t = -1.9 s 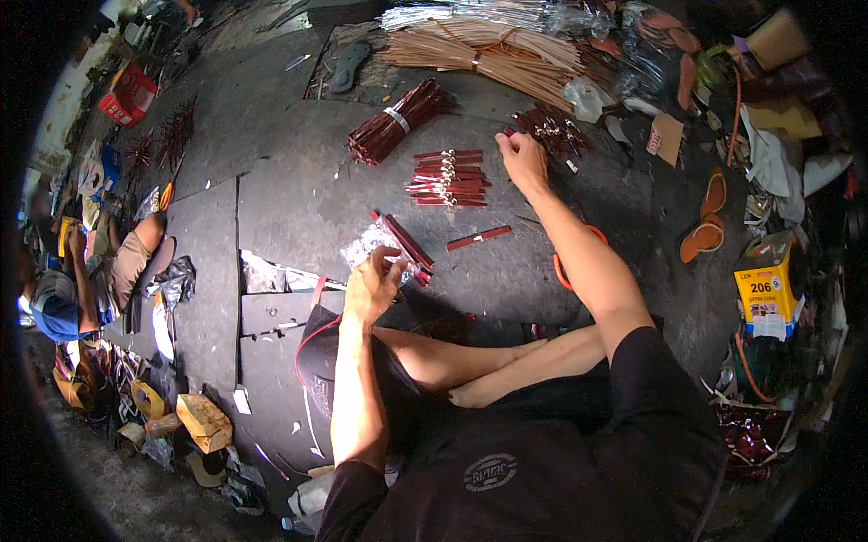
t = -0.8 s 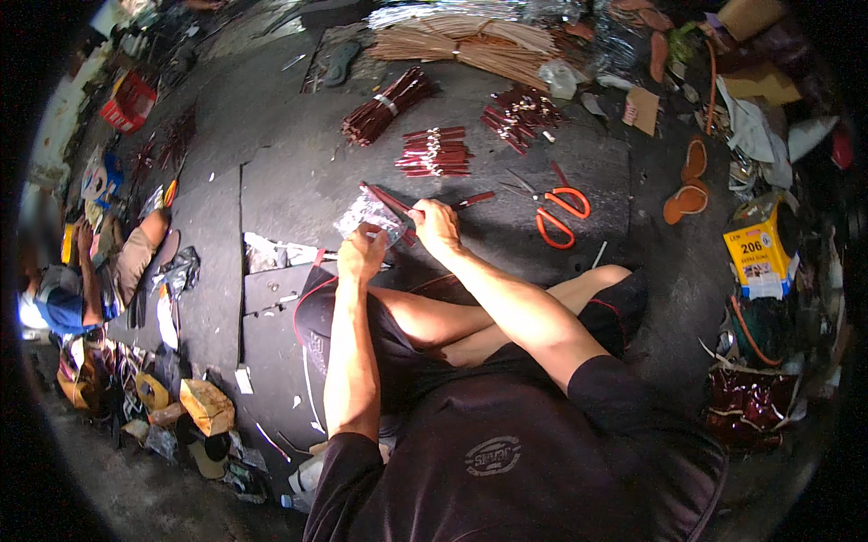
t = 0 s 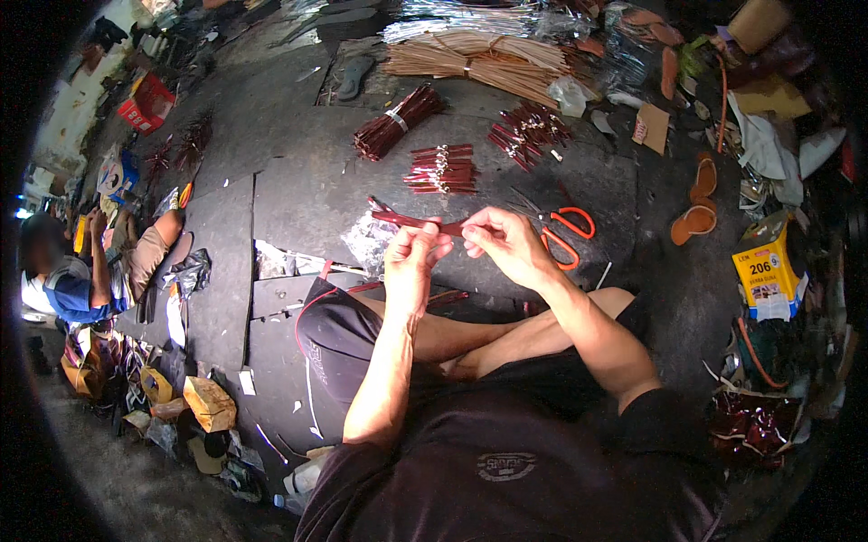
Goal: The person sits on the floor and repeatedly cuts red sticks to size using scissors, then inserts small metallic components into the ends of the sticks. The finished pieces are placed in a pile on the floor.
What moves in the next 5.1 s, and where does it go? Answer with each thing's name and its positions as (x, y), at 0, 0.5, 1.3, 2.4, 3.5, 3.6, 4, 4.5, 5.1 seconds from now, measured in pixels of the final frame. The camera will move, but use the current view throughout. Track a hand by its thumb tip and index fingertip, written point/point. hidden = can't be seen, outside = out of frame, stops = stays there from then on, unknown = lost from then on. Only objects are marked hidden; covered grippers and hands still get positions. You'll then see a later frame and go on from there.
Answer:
flat red strip: (431, 226) (427, 227) (406, 268) (486, 234) (476, 238) (476, 236) (472, 237) (469, 238) (449, 219)
left hand: (426, 226)/(433, 224) (395, 206)/(403, 207) (389, 217)/(396, 223) (440, 240)/(435, 230) (442, 226)/(442, 223) (438, 226)/(439, 220) (442, 235)/(440, 226) (444, 240)/(444, 232) (410, 226)/(414, 221)
right hand: (471, 230)/(467, 232) (474, 253)/(472, 255) (466, 269)/(466, 266) (514, 221)/(512, 224) (508, 240)/(508, 239) (509, 236)/(509, 234) (502, 238)/(506, 236) (488, 235)/(490, 231) (491, 208)/(483, 210)

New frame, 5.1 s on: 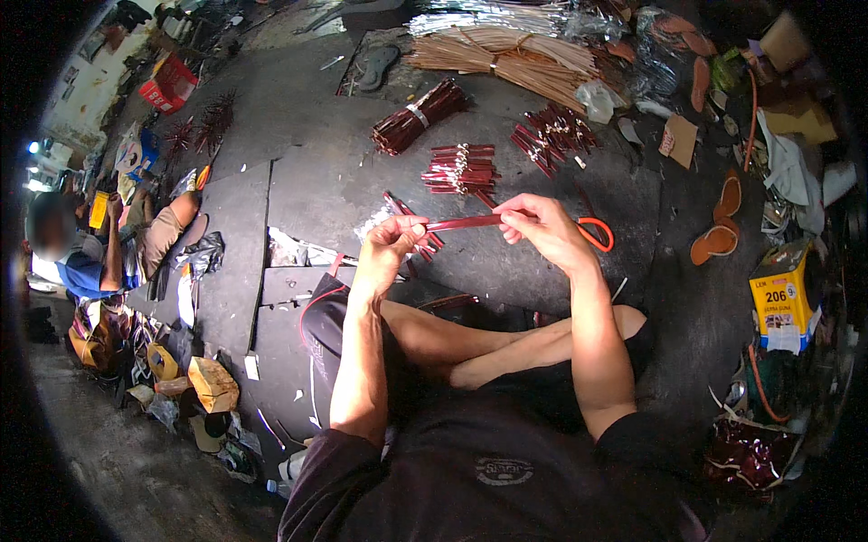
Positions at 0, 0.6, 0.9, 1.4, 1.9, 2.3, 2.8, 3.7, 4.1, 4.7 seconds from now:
red strip with metal fitting: (490, 220) (490, 220) (490, 220) (490, 220) (490, 220) (496, 212) (473, 221) (476, 229) stops
flat red strip: (462, 222) (465, 188) (466, 189) (470, 189) (470, 212) (476, 237) (477, 241) (482, 242) stops
left hand: (422, 227)/(426, 221) (437, 229)/(449, 217) (435, 230)/(446, 218) (429, 230)/(441, 225) (417, 219)/(417, 207) (451, 226)/(446, 226) (451, 232)/(440, 228) (465, 260)/(462, 237) (474, 273)/(466, 239) (480, 275)/(469, 239)
right hand: (506, 214)/(498, 215) (504, 213)/(486, 207) (508, 211)/(492, 202) (528, 194)/(513, 185) (522, 206)/(518, 200) (516, 232)/(521, 226) (505, 239)/(505, 232) (506, 229)/(501, 228) (507, 233)/(502, 231) (508, 236)/(504, 235)

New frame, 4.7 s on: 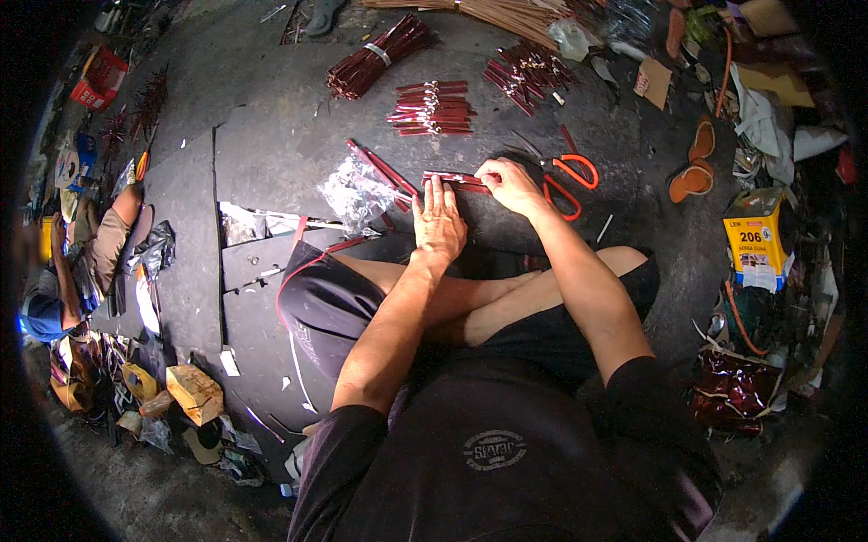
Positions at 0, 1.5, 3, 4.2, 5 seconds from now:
orange-handled scissors: (559, 175) (509, 228) (500, 226) (497, 190) (498, 218)
left hand: (460, 221)/(445, 183) (464, 227)/(445, 186) (464, 227)/(446, 188) (488, 207)/(499, 220) (444, 188)/(426, 196)
right hand: (487, 177)/(483, 176) (528, 186)/(490, 256) (514, 187)/(484, 254) (498, 140)/(494, 228) (504, 179)/(492, 249)

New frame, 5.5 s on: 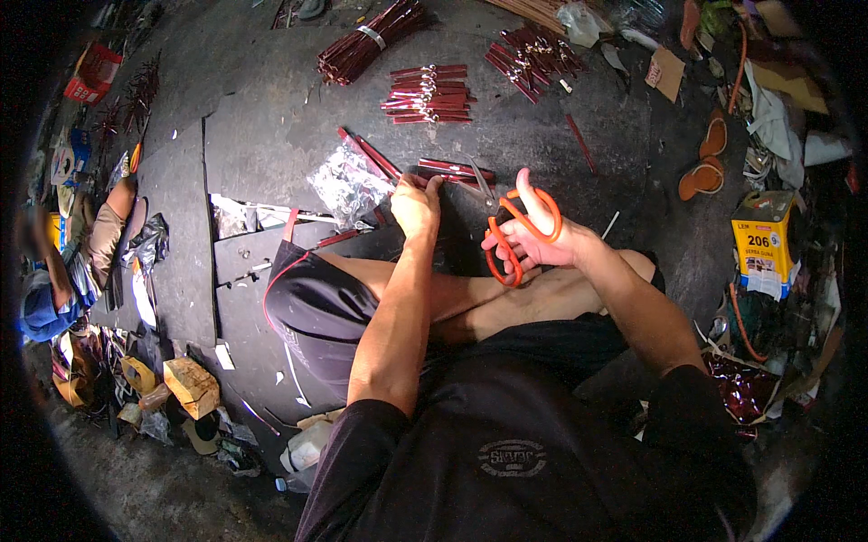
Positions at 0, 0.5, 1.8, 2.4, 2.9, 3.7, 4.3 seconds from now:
orange-handled scissors: (509, 222) (508, 219) (501, 192) (521, 236) (550, 166) stops
flat red strip: (420, 180) (422, 181) (446, 178) (436, 183) (282, 168) (274, 180) (452, 219)
left hand: (439, 177)/(422, 188) (437, 178)/(422, 188) (494, 202)/(503, 209) (424, 171)/(422, 183) (261, 168)/(268, 172) (255, 180)/(263, 177) (438, 192)/(455, 184)
right hand: (531, 172)/(491, 252) (527, 171)/(490, 250) (504, 139)/(494, 227) (538, 195)/(502, 269) (532, 167)/(552, 142) (377, 220)/(366, 217) (478, 210)/(472, 194)

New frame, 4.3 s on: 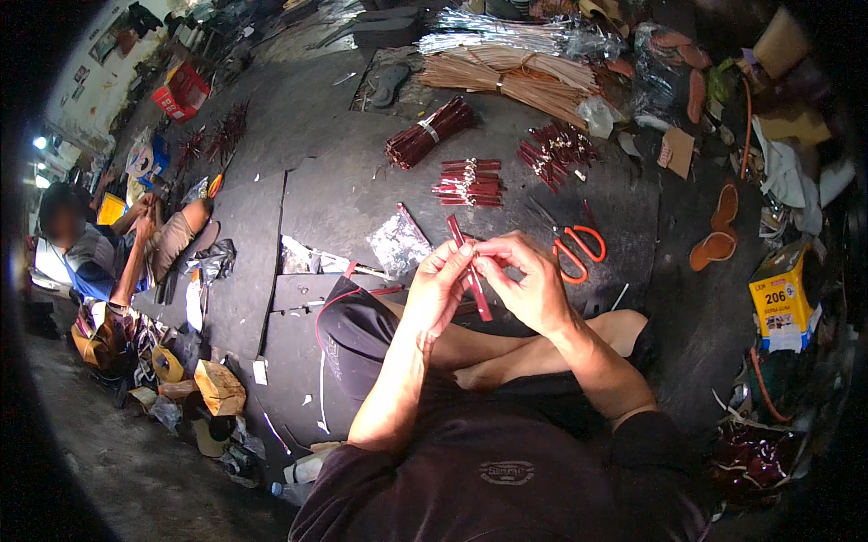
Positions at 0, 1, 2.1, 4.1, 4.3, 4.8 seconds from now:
flat red strip: (469, 267) (469, 291) (462, 242) (481, 261) (478, 249) (480, 249)
left hand: (462, 247)/(474, 244) (467, 266)/(486, 266) (442, 244)/(447, 229) (473, 279)/(464, 254) (469, 270)/(460, 247) (464, 272)/(457, 251)
right hand: (487, 261)/(483, 247) (499, 291)/(494, 260) (502, 265)/(496, 257) (486, 281)/(491, 263) (485, 273)/(493, 257) (487, 272)/(490, 256)

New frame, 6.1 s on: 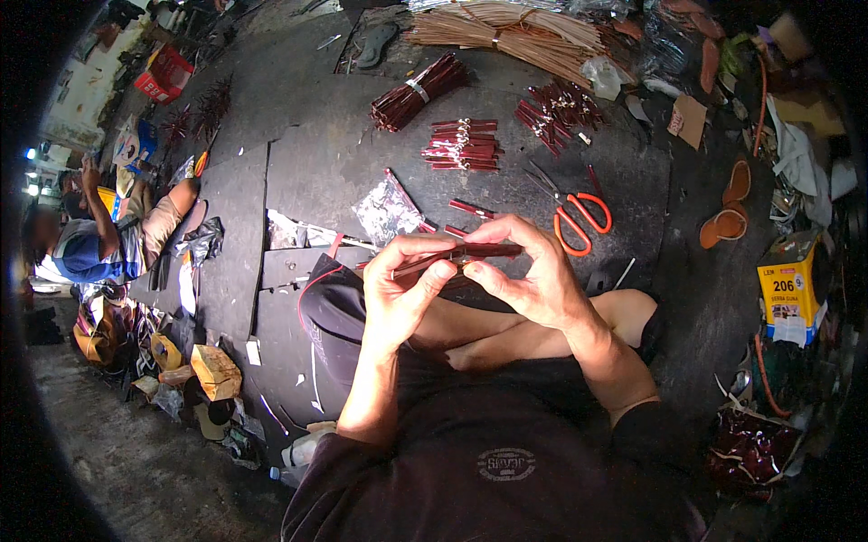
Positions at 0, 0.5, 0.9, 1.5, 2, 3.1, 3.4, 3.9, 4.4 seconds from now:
flat red strip: (458, 253) (452, 258) (469, 239) (459, 233) (460, 264) (466, 228) stops
small metal fitting: (460, 262) (457, 266) (465, 254) (467, 256) (472, 272) (470, 239) stops
left hand: (452, 269)/(446, 246) (447, 274)/(438, 250) (449, 260)/(447, 242) (441, 246)/(443, 234) (458, 270)/(462, 251) (438, 242)/(451, 223) (451, 253)/(459, 231) (467, 258)/(450, 231) (463, 256)/(448, 244)
right hand: (472, 271)/(476, 242) (471, 277)/(475, 245) (482, 263)/(482, 247) (488, 259)/(479, 247) (490, 269)/(480, 260) (489, 251)/(487, 237) stops

